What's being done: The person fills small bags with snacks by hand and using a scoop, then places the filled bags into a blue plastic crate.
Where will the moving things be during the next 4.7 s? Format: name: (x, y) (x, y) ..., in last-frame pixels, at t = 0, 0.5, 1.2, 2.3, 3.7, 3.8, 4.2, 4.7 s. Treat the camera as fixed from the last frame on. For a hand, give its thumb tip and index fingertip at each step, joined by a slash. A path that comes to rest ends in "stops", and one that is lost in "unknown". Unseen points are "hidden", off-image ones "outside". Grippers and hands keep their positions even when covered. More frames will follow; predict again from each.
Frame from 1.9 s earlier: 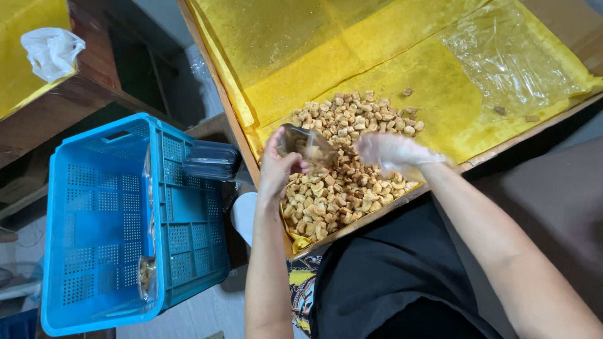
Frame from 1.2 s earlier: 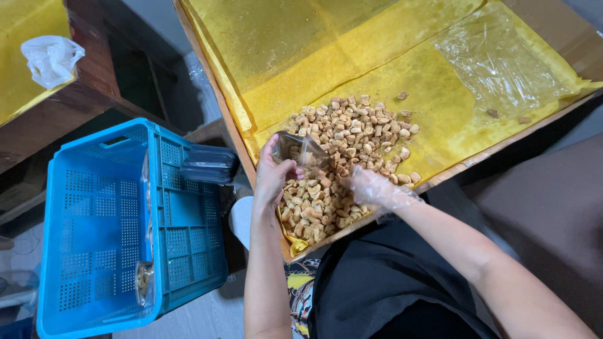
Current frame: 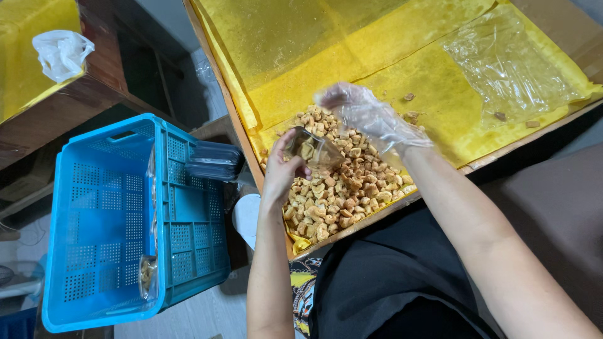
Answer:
clear plastic snack pouch: (314, 151) (309, 155) (318, 153) (313, 151) (237, 182) (216, 189) (225, 207) (230, 212)
handful of golden snack pieces: hidden hidden (345, 123) (309, 143) hidden hidden hidden hidden
left hand: (303, 163)/(292, 130) (297, 165)/(286, 133) (307, 168)/(298, 133) (304, 164)/(298, 133) (209, 197)/(201, 173) (194, 208)/(182, 184) (209, 215)/(199, 202) (213, 213)/(207, 205)
right hand: (328, 118)/(323, 107) (368, 197)/(349, 175) (339, 156)/(323, 128) (339, 170)/(324, 163) (331, 189)/(323, 183) (322, 189)/(310, 177) (314, 212)/(306, 198) (314, 212)/(310, 208)

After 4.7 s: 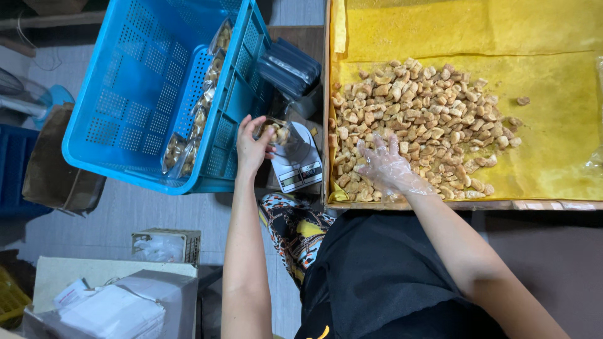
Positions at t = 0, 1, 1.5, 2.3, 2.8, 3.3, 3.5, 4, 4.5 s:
clear plastic snack pouch: (285, 138) (283, 135) (277, 130) (355, 195) (356, 206) (351, 213) (353, 210) (344, 207) (249, 122)
left hand: (269, 131)/(264, 120) (274, 143)/(256, 109) (268, 128)/(260, 129) (345, 149)/(328, 149) (343, 161)/(336, 141) (344, 161)/(344, 156) (327, 172)/(324, 170) (326, 169)/(332, 159) (222, 111)/(235, 99)
right hand: (365, 176)/(359, 170) (361, 171)/(359, 148) (361, 174)/(358, 148) (368, 138)/(352, 125) (365, 164)/(356, 156) (353, 164)/(350, 165) (365, 161)/(360, 160) (350, 160)/(344, 157) (247, 80)/(240, 75)

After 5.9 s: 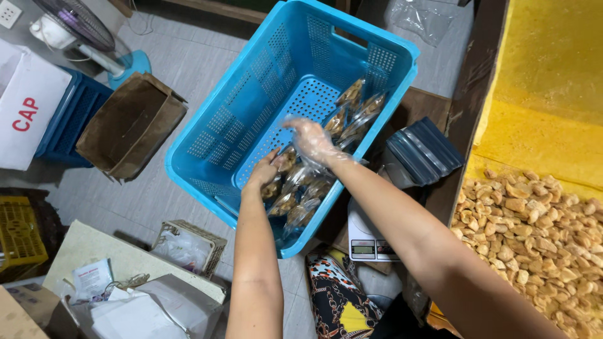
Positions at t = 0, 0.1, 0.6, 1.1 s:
left hand: (283, 157)/(280, 146) (284, 156)/(277, 146) (282, 132)/(268, 123) (398, 143)/(396, 138)
right hand: (304, 140)/(285, 131) (309, 126)/(294, 119) (501, 163)/(497, 145) (496, 213)/(493, 196)

